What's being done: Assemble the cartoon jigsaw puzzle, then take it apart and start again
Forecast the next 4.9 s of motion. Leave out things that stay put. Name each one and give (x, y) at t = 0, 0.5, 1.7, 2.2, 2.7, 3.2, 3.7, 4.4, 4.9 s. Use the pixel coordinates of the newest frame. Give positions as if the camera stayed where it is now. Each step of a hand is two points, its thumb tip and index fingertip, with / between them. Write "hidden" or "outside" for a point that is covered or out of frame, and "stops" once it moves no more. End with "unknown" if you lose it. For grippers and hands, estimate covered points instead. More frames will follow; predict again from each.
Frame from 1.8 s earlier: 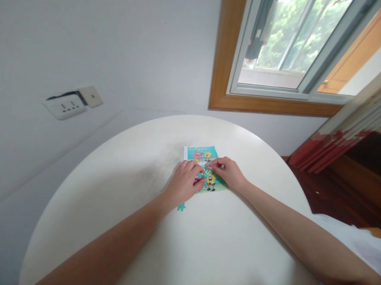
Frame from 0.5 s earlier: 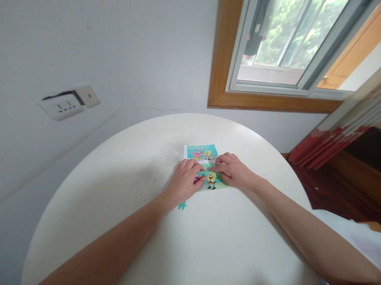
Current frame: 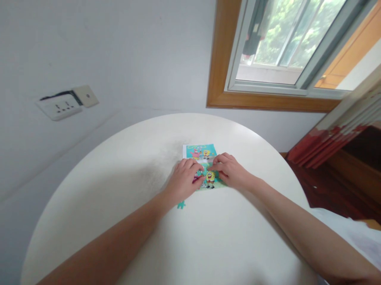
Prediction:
teal patterned jigsaw piece: (208, 169) (209, 168) (209, 166) (209, 167) (208, 167) (208, 167) (207, 167) (214, 157) (207, 162)
right hand: (221, 173)/(207, 171) (226, 165)/(213, 166) (213, 170)/(209, 166) (211, 171)/(208, 168) (211, 171)/(209, 169) (212, 168)/(208, 168) (211, 168)/(204, 167) (214, 160)/(213, 157) (210, 163)/(208, 163)

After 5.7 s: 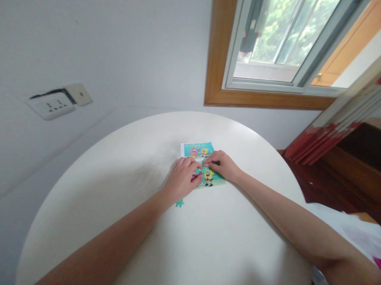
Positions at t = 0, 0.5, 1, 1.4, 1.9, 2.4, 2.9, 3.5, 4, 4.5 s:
teal jigsaw piece: (179, 203) (179, 203) (179, 203) (179, 203) (178, 205) (183, 202) (191, 187) (216, 158) (216, 159) (211, 159)
left hand: (201, 175)/(202, 170) (201, 176)/(202, 170) (202, 176)/(205, 169) (174, 147)/(180, 146) (167, 147)/(173, 147) (169, 147)/(175, 148) (172, 148)/(177, 149) stops
right hand: (206, 165)/(204, 166) (211, 166)/(209, 168) (211, 165)/(210, 167) (217, 153)/(213, 156) (179, 214)/(176, 204) (181, 209)/(183, 200) (194, 187)/(192, 187) (217, 159)/(216, 158) (218, 158)/(219, 160) (217, 158)/(212, 158)

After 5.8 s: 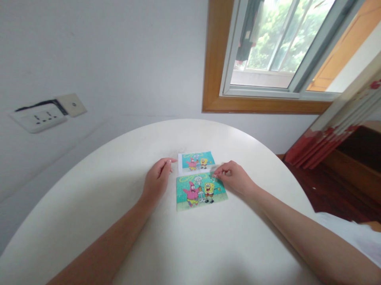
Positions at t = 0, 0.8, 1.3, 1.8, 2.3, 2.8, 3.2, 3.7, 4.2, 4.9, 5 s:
left hand: (170, 162)/(175, 163) (170, 162)/(175, 163) (170, 162)/(175, 162) (179, 168)/(182, 165) (195, 188)/(188, 193) (181, 170)/(172, 181) (180, 170)/(170, 181) (179, 168)/(171, 180) (185, 175)/(176, 186) (175, 170)/(171, 178) (175, 171)/(171, 179)
right hand: (215, 174)/(214, 177) (217, 169)/(216, 177) (216, 172)/(216, 178) (217, 171)/(212, 171) (207, 189)/(214, 189) (211, 181)/(220, 186) (206, 192)/(215, 194) (211, 176)/(220, 185) (220, 168)/(220, 175) stops

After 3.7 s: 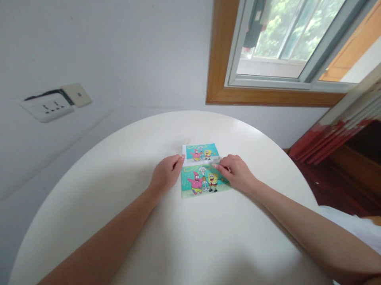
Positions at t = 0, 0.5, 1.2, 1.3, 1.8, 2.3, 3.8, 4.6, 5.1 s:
cartoon jigsaw puzzle: (205, 180) (205, 180) (205, 180) (205, 180) (205, 180) (205, 180) (206, 179) (250, 171) (256, 163)
left hand: (183, 158)/(176, 169) (188, 165)/(180, 175) (179, 160)/(175, 168) (179, 161)/(176, 169) (180, 161)/(177, 170) (180, 167)/(178, 181) (171, 176)/(178, 166) (171, 175)/(176, 171) (182, 216)/(187, 195)
right hand: (215, 166)/(223, 175) (223, 160)/(223, 166) (225, 159)/(226, 166) (224, 160)/(225, 167) (225, 161)/(227, 169) (225, 159)/(228, 173) (189, 217)/(188, 186) (239, 189)/(231, 174) (246, 173)/(240, 164)

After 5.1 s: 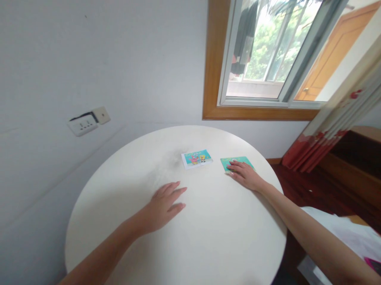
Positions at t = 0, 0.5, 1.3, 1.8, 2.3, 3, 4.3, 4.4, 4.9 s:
cartoon jigsaw puzzle: (238, 165) (238, 166) (238, 166) (238, 166) (238, 165) (209, 187) (196, 192) (195, 192) (198, 195)
left hand: (181, 204)/(185, 189) (180, 223)/(182, 199) (180, 223)/(183, 199) (180, 223)/(183, 199) (169, 210)/(175, 193) (184, 195)/(189, 187) (192, 179)/(189, 180) (193, 179)/(191, 182) (195, 183)/(189, 183)
right hand: (231, 174)/(228, 167) (218, 213)/(213, 189) (218, 213)/(213, 189) (218, 212)/(213, 188) (232, 179)/(231, 164) (205, 191)/(209, 177) (196, 178)/(200, 176) (197, 178)/(197, 177) (197, 174)/(203, 182)

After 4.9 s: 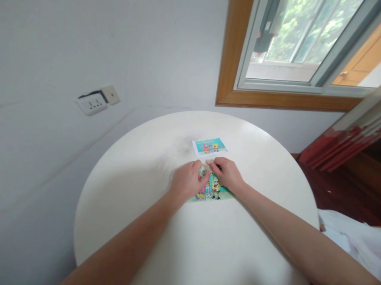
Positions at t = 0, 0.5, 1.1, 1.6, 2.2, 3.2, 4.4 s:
cartoon jigsaw puzzle: (210, 186) (209, 184) (212, 182) (210, 184) (207, 180) (213, 171) (209, 173)
left hand: (206, 172)/(200, 171) (208, 180)/(206, 172) (210, 182)/(204, 179) (205, 169)/(200, 177) (201, 167)/(203, 170) (204, 177)/(200, 177) (203, 182)/(201, 176)
right hand: (209, 163)/(215, 173) (210, 188)/(205, 173) (216, 190)/(212, 180) (208, 173)/(210, 174) (204, 196)/(203, 175) (215, 157)/(220, 169) (217, 165)/(215, 166)

